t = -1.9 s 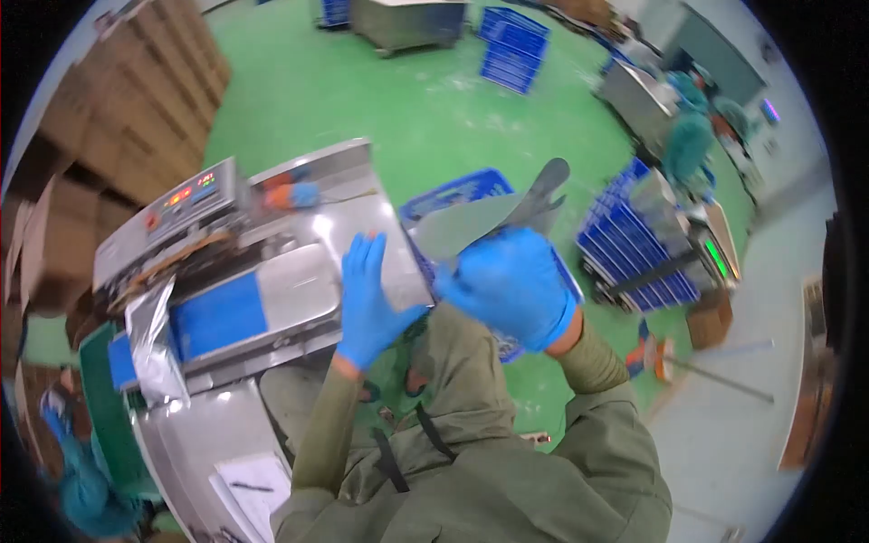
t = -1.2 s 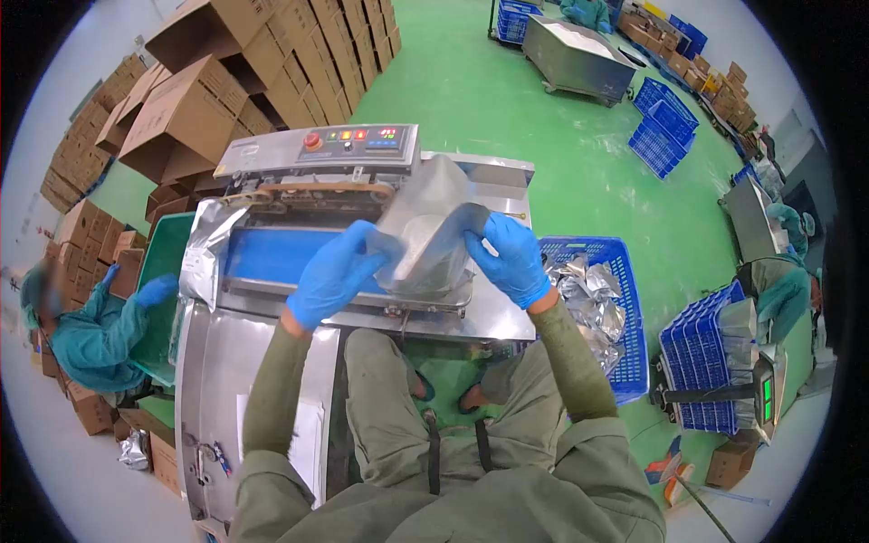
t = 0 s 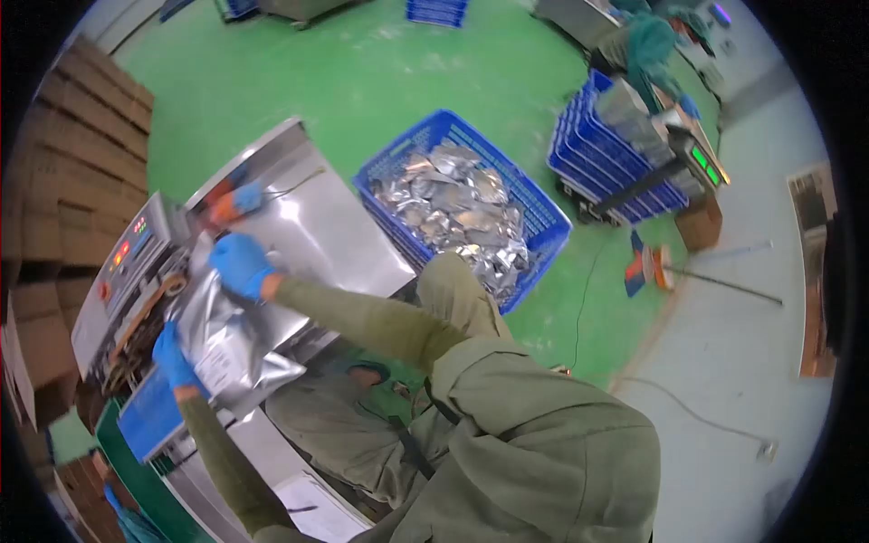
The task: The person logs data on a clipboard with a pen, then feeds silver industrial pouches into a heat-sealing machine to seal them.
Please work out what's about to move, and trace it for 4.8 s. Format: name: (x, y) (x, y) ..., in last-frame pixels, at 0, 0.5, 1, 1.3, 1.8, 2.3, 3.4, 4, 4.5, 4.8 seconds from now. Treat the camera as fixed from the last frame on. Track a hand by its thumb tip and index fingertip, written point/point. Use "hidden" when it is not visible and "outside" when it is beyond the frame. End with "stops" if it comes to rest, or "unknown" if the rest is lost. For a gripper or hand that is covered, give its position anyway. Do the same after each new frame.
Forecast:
silver foil pouch: (231, 339) (154, 431) (154, 431) (154, 431) (154, 431) (154, 431) hidden hidden hidden hidden
silver foil pouch: (455, 163) (456, 144) (421, 125) (367, 99) (204, 319) (179, 374) (236, 334) (219, 343) (186, 362) (186, 362)
silver foil pouch: hidden hidden hidden hidden hidden hidden hidden hidden (480, 163) (474, 144)
left hand: (168, 323)/(173, 325) (192, 455)/(188, 454) unknown
right hand: (214, 259)/(221, 263) (434, 164)/(439, 164) unknown

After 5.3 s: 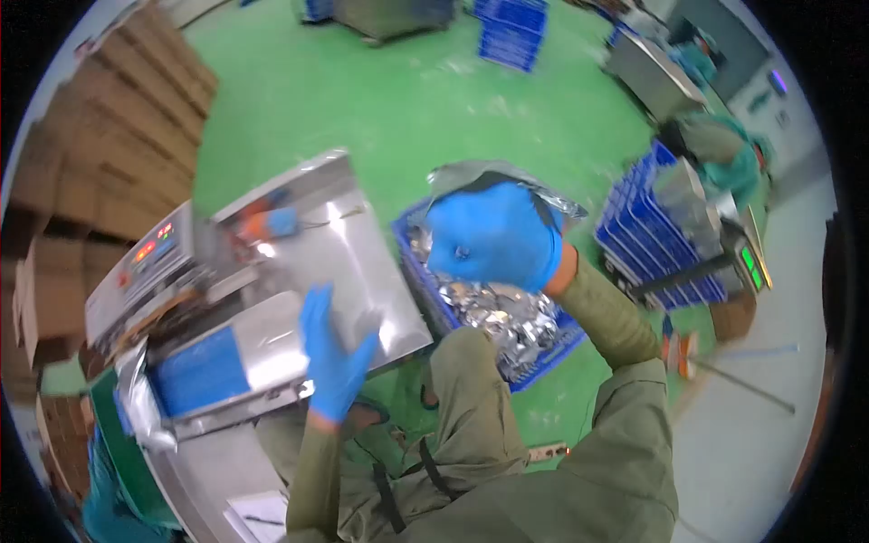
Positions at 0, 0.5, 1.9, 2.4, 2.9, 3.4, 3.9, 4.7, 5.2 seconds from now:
silver foil pouch: (486, 179) (221, 318) (242, 351) (134, 399) (134, 399) (134, 399) (134, 399) hidden hidden
silver foil pouch: hidden hidden hidden hidden (552, 301) (415, 262) (258, 286) (306, 316) (270, 335)
left hand: (368, 333)/(330, 290) (248, 380)/(214, 347) (182, 330)/(185, 327) unknown
right hand: (437, 247)/(448, 237) (243, 355)/(228, 322) (229, 297)/(237, 303) unknown

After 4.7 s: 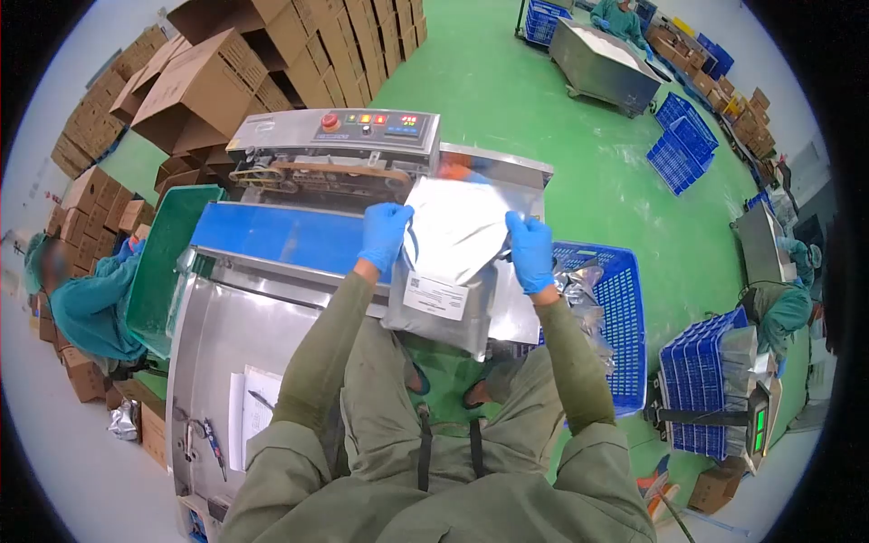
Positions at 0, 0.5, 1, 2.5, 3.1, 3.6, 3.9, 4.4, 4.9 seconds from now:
silver foil pouch: (451, 265) (391, 262) (230, 238) (230, 238) (230, 238) hidden hidden hidden hidden
silver foil pouch: hidden hidden (589, 267) (443, 215) (451, 208) (470, 224) (434, 263) (353, 262) (199, 237)
left hand: (410, 210)/(407, 223) (371, 194)/(370, 207) (275, 301)/(272, 308) (448, 264)/(437, 248) (411, 224)/(411, 197) (415, 201)/(417, 208) (400, 213)/(394, 229) (342, 197)/(345, 198) (271, 345)/(270, 344)
right hand: (511, 216)/(507, 235) (457, 216)/(459, 220) (574, 268)/(575, 273) (557, 212)/(565, 183) (521, 219)/(523, 211) (544, 221)/(539, 230) (496, 216)/(491, 234) (435, 211)/(436, 213) (545, 303)/(547, 311)

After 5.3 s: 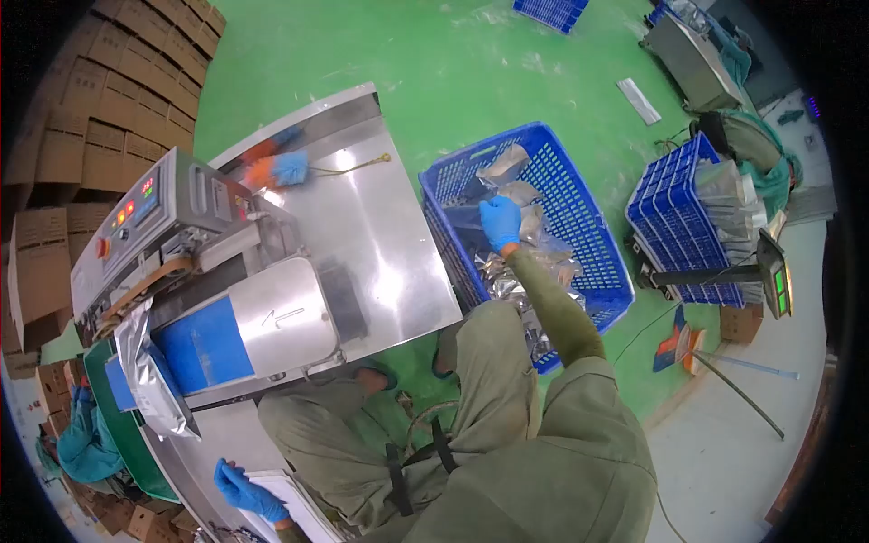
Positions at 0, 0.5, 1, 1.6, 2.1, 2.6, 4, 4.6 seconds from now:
silver foil pouch: (468, 224) (371, 345) (193, 347) (222, 355) (255, 329) (199, 351) stops
silver foil pouch: hidden hidden hidden hidden hidden hidden (212, 492) (216, 346)
left hand: (225, 468)/(223, 460) (368, 318)/(303, 245) (177, 406)/(165, 382) (146, 359)/(161, 355) (188, 292)/(194, 297) (155, 399)/(158, 390) (268, 439)/(196, 394) (244, 397)/(211, 346)
right hand: (481, 204)/(487, 213) (103, 420)/(160, 415) (218, 334)/(222, 315) (255, 308)/(264, 319) (248, 247)/(260, 270) (430, 223)/(428, 218) outside (265, 285)/(255, 254)

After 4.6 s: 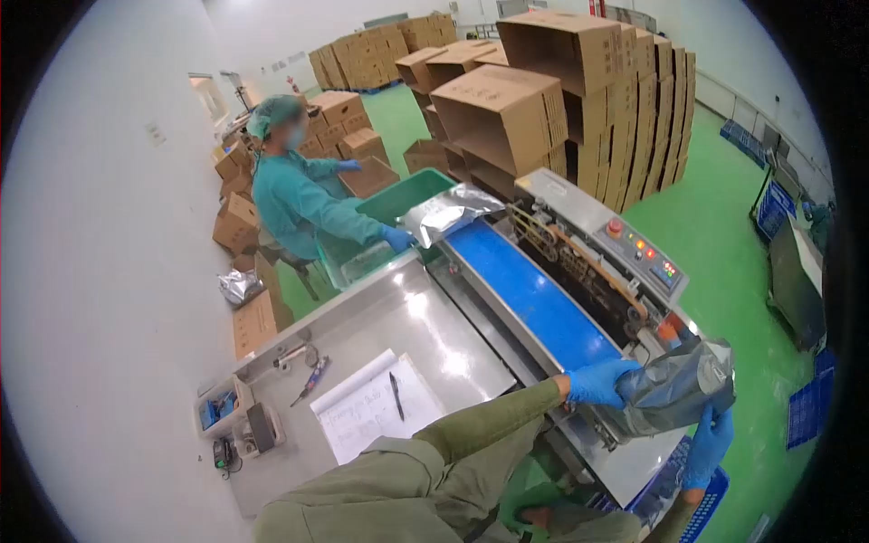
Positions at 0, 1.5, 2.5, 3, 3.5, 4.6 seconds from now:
silver foil pouch: (672, 390) (600, 378) (542, 290) (542, 290) (542, 290) hidden
silver foil pouch: hidden hidden hidden (726, 496) (678, 393) (626, 398)
left hand: (628, 408)/(646, 375) (609, 314)/(604, 321) (449, 412)/(447, 408) (653, 493)/(689, 442) (621, 415)/(636, 377) (621, 330)/(612, 339)
right hand: (710, 408)/(714, 396) (667, 368)/(657, 377) (627, 517)/(623, 523) (732, 495)/(740, 483) (699, 417)/(706, 405) (683, 382)/(673, 393)

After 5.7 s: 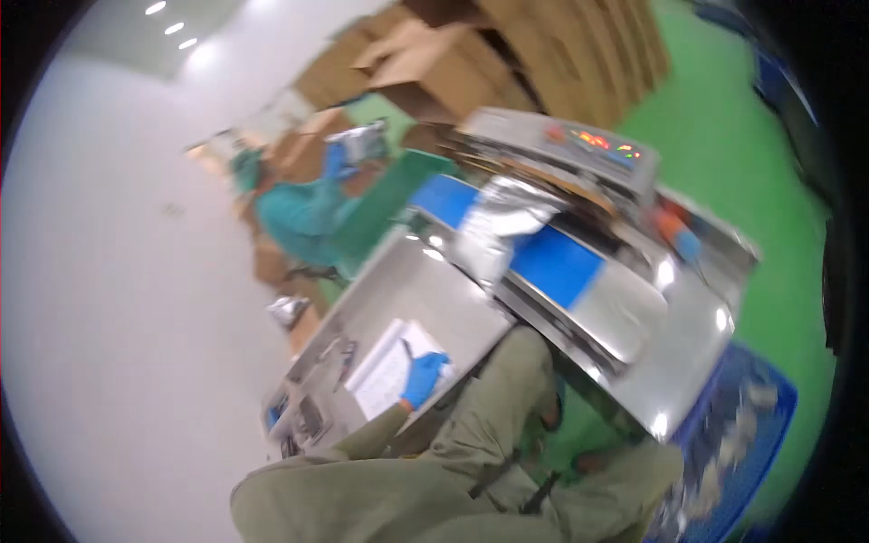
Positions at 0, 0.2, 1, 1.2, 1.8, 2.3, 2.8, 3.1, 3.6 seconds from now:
silver foil pouch: hidden hidden (672, 353) (610, 254) (590, 262) (599, 263) (601, 280) (605, 306) (606, 304)
left hand: (440, 362)/(445, 361) (445, 357)/(448, 363) (638, 374)/(661, 303) (583, 313)/(593, 268) (546, 256)/(559, 231) (545, 253)/(545, 243) (546, 248)/(551, 241) (585, 229)/(583, 234) (595, 236)/(590, 245)
right hand: (669, 463)/(671, 463) (681, 463)/(682, 464) (703, 280)/(694, 288) (687, 221)/(692, 188) (644, 294)/(646, 281) (663, 281)/(666, 282) (675, 303)/(681, 289) (684, 280)/(674, 294) (682, 271)/(672, 286)

